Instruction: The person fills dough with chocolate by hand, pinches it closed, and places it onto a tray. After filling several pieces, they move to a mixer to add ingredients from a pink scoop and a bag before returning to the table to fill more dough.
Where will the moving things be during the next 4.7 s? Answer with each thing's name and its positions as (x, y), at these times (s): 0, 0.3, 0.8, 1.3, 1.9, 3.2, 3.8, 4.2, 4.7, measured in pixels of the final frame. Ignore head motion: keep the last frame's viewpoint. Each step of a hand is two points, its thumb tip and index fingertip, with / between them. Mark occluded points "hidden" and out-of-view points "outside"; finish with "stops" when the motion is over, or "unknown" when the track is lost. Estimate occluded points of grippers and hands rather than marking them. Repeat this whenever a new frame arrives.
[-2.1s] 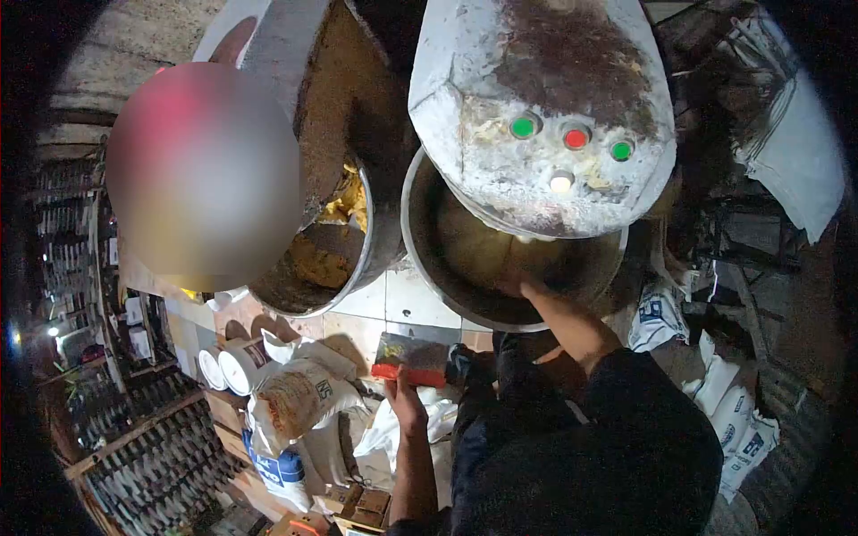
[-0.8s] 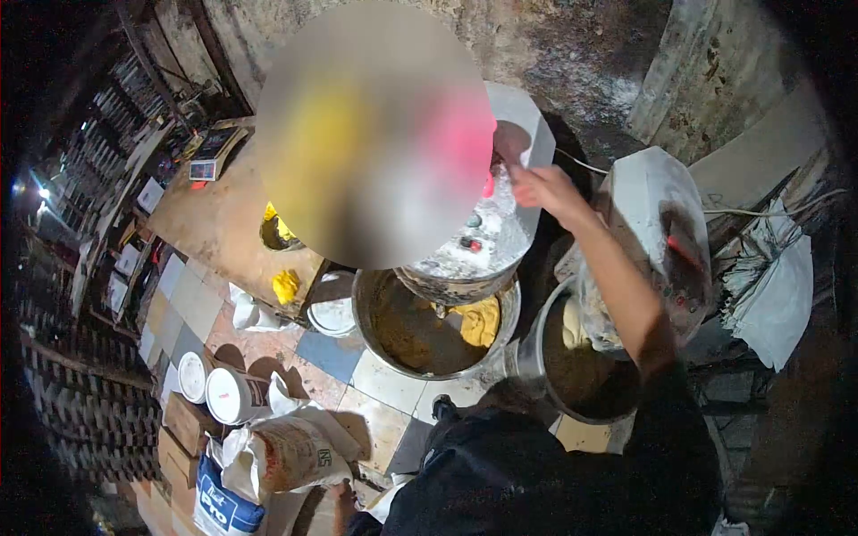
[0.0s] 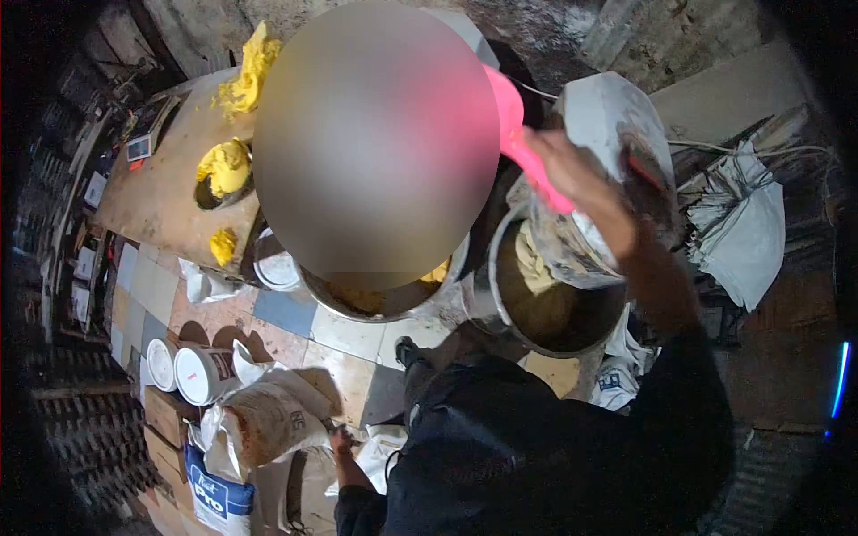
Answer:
pink plastic scoop: (493, 118) (550, 273) (559, 331) (548, 330) (555, 328) (552, 332) stops
left hand: (341, 422)/(343, 421) (372, 405)/(368, 407) (408, 404)/(399, 398) (409, 406)/(401, 403) (417, 409)/(402, 404) (417, 410)/(405, 408) (416, 408)/(407, 407) (416, 411)/(410, 408) (414, 409)/(415, 410)
right hand: (523, 127)/(523, 162) (581, 290)/(574, 306) (581, 355)/(578, 347) (571, 352)/(568, 344) (581, 341)/(574, 348) (580, 340)/(573, 352) (574, 350)/(567, 349) (586, 335)/(578, 352) (583, 340)/(574, 351)

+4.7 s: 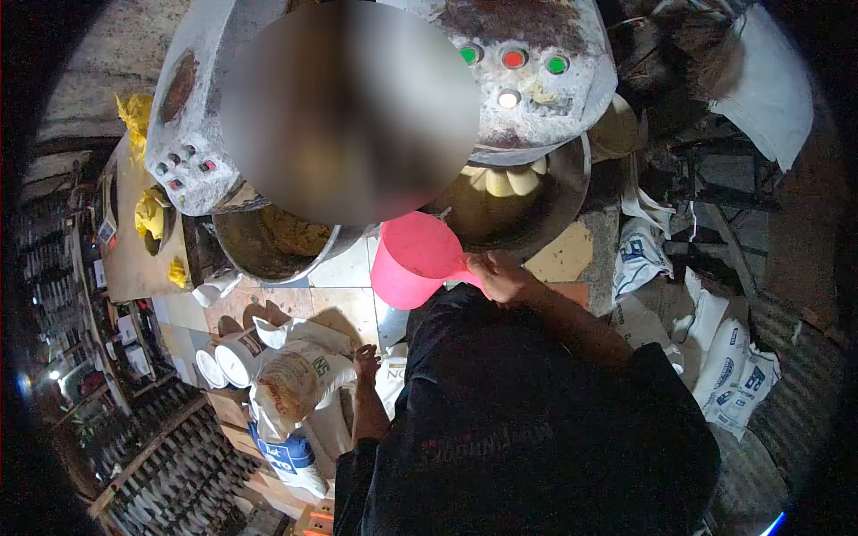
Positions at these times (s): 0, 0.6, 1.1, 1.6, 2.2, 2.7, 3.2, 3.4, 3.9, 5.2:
pink plastic scoop: (418, 260) (417, 258) (415, 258) (388, 246) (106, 193) (128, 121) (96, 181) hidden hidden hidden
left hand: (367, 346)/(370, 345) (374, 347)/(373, 343) (372, 348)/(375, 343) (370, 351)/(373, 350) (353, 393)/(359, 392) (328, 406)/(334, 405) (233, 349)/(242, 352) (157, 363)/(160, 359) (125, 396)/(122, 382) (110, 382)/(111, 383)
right hand: (467, 261)/(467, 274) (466, 261)/(463, 270) (465, 255)/(469, 275) (437, 248)/(443, 246) (144, 119)/(178, 124) (157, 65)/(166, 71) (101, 196)/(105, 185) (137, 330)/(136, 320) (151, 382)/(153, 381) (124, 335)/(124, 333)

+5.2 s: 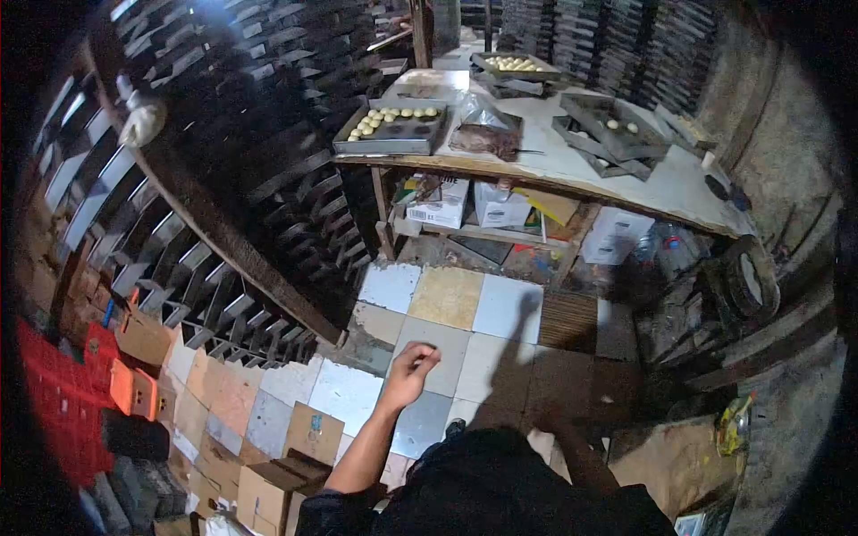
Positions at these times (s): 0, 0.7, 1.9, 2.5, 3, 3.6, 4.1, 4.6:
pale dough ball: (353, 138) (353, 138) (484, 113) (459, 161) (495, 181) (477, 170) (475, 168) (492, 163)
black-handled spoon: (526, 151) (526, 151) hidden hidden (519, 147) (512, 141) (517, 151) (508, 149)
left hand: (440, 362)/(436, 347) (439, 167)/(437, 168) (496, 82)/(484, 79) (479, 108)/(479, 115) (488, 142)/(495, 148) (483, 129)/(485, 131) (483, 122)/(482, 128) (489, 125)/(495, 129)
right hand: (531, 420)/(533, 417) (531, 175)/(535, 176) (498, 82)/(496, 73) (475, 111)/(471, 113) (521, 137)/(520, 137) (525, 132)/(519, 129) (524, 137)/(524, 141) (522, 137)/(514, 131)

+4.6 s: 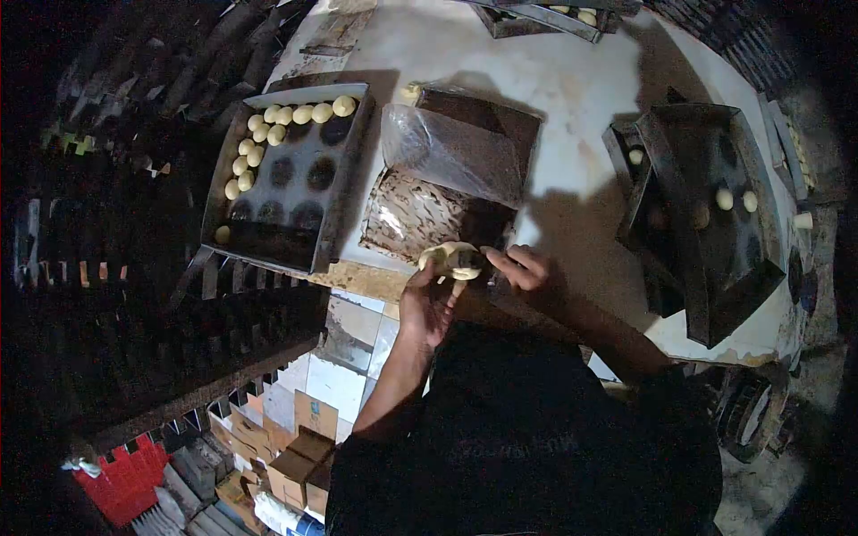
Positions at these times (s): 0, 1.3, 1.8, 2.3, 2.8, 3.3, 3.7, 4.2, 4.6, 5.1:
pale dough ball: (452, 261) (325, 529) outside (676, 383) (724, 322) (720, 305) (717, 294) (713, 281) stops
pale dough ball: (223, 234) (223, 234) (223, 234) (223, 234) (223, 234) (223, 234) (221, 233) (294, 202) (594, 321) (431, 421)
black-handled spoon: (483, 260) (524, 268) stops
left hand: (425, 260)/(444, 253) (352, 517)/(328, 515) outside/(411, 533) (707, 382)/(698, 359) (698, 353)/(700, 321) (520, 260)/(511, 246) (231, 236)/(220, 233) (293, 208)/(285, 195) (602, 336)/(586, 274) (447, 433)/(448, 403)
right hand: (510, 267)/(494, 252) (346, 533)/(336, 515) outside/(412, 534) (685, 388)/(690, 381) (719, 331)/(726, 307) (728, 291)/(741, 261) (711, 300)/(717, 276) (584, 266)/(582, 247) (602, 340)/(611, 305) (440, 401)/(437, 388)

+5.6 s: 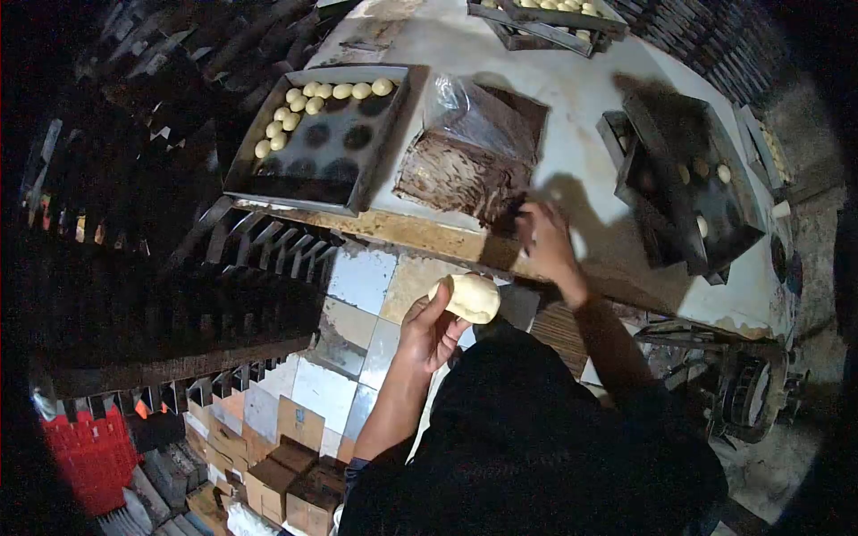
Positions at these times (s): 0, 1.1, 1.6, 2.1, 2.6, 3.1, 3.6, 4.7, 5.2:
pale dough ball: (468, 297) (501, 169) (497, 153) (316, 416) (360, 511) (785, 220) hidden hidden hidden
pale dough ball: (279, 141) (279, 141) (279, 141) (279, 141) (279, 141) (279, 141) (279, 141) (279, 139) (528, 122)
black-handled spoon: (523, 217) (510, 200) (543, 213) stops
left hand: (438, 285)/(463, 280) (463, 191)/(478, 193) (458, 186)/(464, 176) (385, 383)/(364, 332) (415, 450)/(395, 389) (710, 282)/(664, 196) (664, 220)/(657, 208) (282, 136)/(273, 145) (529, 132)/(490, 71)
right hand: (525, 226)/(521, 213) (525, 200)/(517, 191) (506, 194)/(503, 181) (389, 358)/(386, 328) (418, 432)/(416, 419) (684, 278)/(696, 262) (705, 198)/(703, 182) (678, 134)/(676, 122) (541, 131)/(529, 126)

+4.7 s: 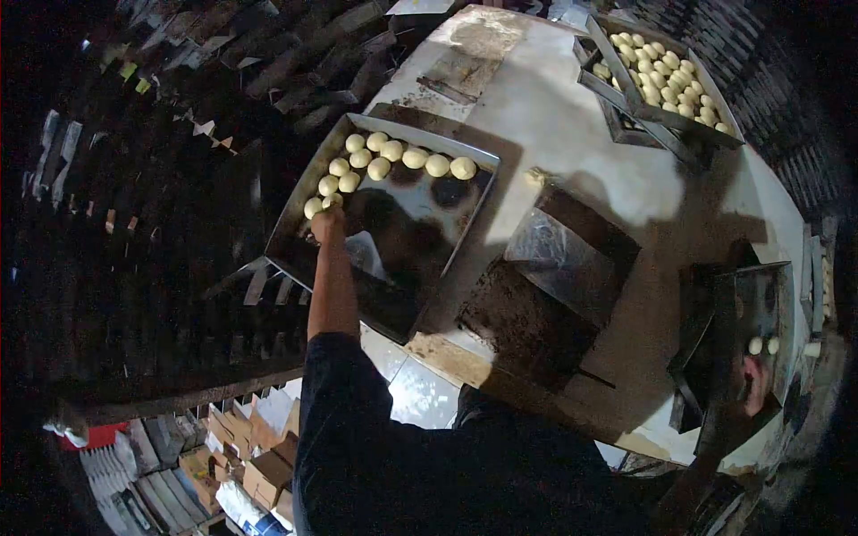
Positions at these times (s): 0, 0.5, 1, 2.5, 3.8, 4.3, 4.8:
pale dough ball: (332, 202) (617, 384) (649, 496) (499, 388) (401, 524) outside outside
black-handled spoon: (593, 377) (593, 377) (593, 377) (570, 334) (580, 408) (580, 408) hidden
left hand: (337, 201)/(326, 206) (613, 395)/(611, 335) (642, 501)/(648, 482) (485, 392)/(497, 377) (410, 531)/(396, 486) outside outside/(659, 532)
right hand: (745, 372)/(751, 358) (625, 387)/(618, 371) (657, 493)/(651, 472) (569, 347)/(577, 336) outside outside outside

